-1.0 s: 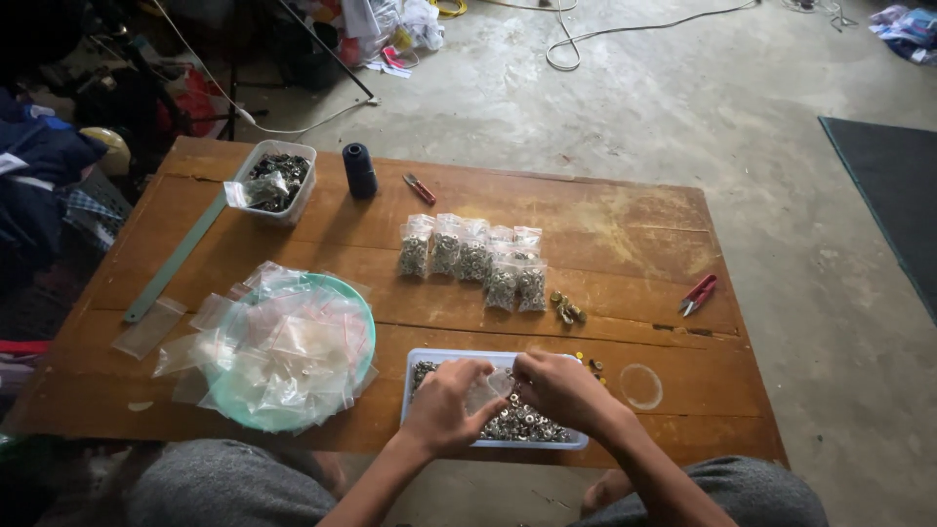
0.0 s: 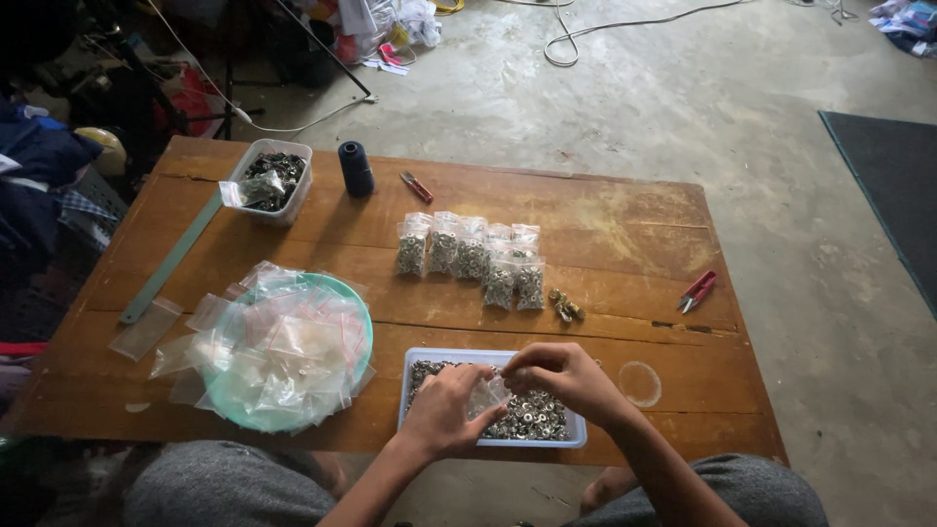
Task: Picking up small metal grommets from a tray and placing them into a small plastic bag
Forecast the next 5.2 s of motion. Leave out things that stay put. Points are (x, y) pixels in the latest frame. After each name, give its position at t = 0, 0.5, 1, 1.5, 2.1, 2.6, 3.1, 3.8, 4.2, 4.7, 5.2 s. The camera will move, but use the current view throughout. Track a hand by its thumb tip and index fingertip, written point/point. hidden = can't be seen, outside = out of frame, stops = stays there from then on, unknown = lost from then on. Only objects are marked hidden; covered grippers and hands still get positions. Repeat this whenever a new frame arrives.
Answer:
left hand: (503, 411)/(492, 379) (506, 413)/(493, 381) (503, 413)/(493, 380) (509, 405)/(499, 381) (498, 386)/(495, 372) (510, 401)/(497, 368) (508, 411)/(502, 383) (515, 414)/(506, 391) (512, 412)/(508, 390) (508, 407)/(502, 385) (507, 410)/(498, 380)
right hand: (514, 377)/(503, 375) (514, 373)/(503, 370) (509, 387)/(503, 378) (507, 380)/(500, 365) (523, 420)/(508, 398) (525, 397)/(517, 399) (519, 384)/(521, 384) (511, 383)/(516, 378) (521, 360)/(529, 370) (510, 409)/(503, 397) (513, 384)/(524, 379)

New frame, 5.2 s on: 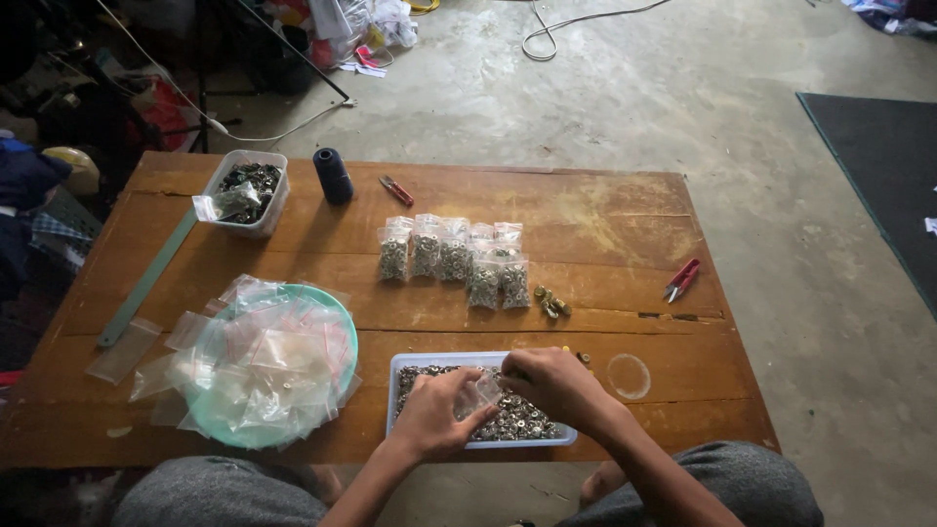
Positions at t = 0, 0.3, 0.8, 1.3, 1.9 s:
right hand: (500, 385)/(510, 378) (494, 385)/(496, 378) (498, 381)/(502, 379) (500, 378)/(504, 378) (503, 417)/(490, 406)

